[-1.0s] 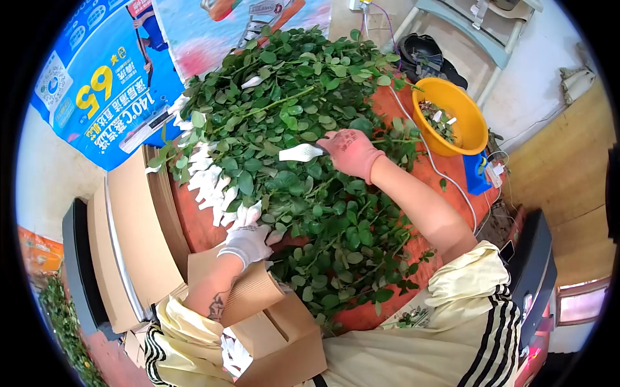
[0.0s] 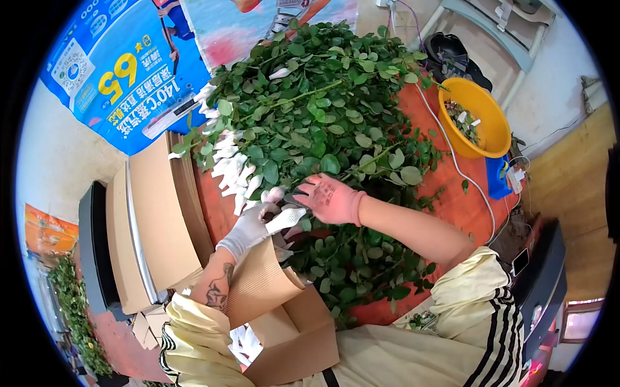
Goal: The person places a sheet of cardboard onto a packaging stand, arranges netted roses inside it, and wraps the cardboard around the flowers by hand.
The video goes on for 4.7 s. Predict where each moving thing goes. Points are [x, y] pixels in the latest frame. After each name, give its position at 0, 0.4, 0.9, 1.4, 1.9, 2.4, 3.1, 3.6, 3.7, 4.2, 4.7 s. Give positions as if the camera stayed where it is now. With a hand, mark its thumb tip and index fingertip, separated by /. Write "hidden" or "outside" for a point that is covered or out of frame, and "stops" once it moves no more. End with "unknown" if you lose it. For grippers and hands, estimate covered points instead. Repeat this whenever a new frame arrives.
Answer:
bunch of white-netted roses with leafy stems: [334, 192] [350, 156] [345, 183] [369, 146] [504, 47] [408, 141] [368, 160] [365, 169] [367, 168] [433, 122] [527, 113]
left hand: [284, 226]/[279, 214] [294, 242]/[289, 225] [295, 213]/[288, 199] [330, 244]/[322, 211] [355, 256]/[346, 231] [308, 210]/[302, 200] [317, 204]/[306, 195] [320, 225]/[309, 210] [321, 220]/[314, 208] [324, 181]/[311, 143] [299, 370]/[297, 345]
right hand: [315, 207]/[299, 193] [333, 158]/[324, 138] [325, 200]/[315, 184] [347, 149]/[344, 129] [506, 48]/[514, 42] [393, 148]/[385, 124] [352, 170]/[340, 157] [347, 184]/[338, 167] [349, 187]/[340, 168] [420, 125]/[422, 103] [540, 103]/[540, 90]

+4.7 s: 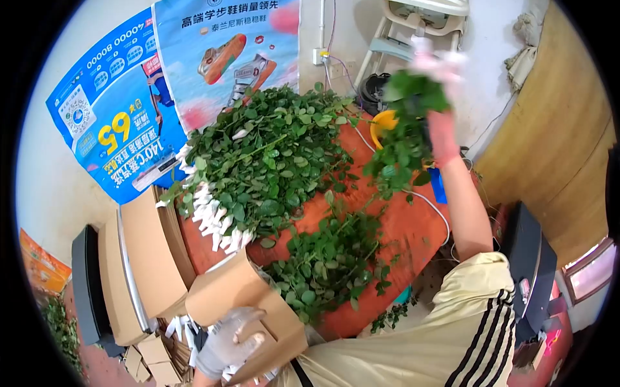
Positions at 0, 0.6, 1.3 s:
bunch of white-netted roses with leafy stems: [415, 114] [434, 122] [453, 151]
left hand: [262, 340]/[259, 317] [195, 367]/[196, 351] [328, 244]/[320, 237]
right hand: [420, 101]/[424, 91] [450, 104]/[454, 97] [468, 141]/[471, 124]

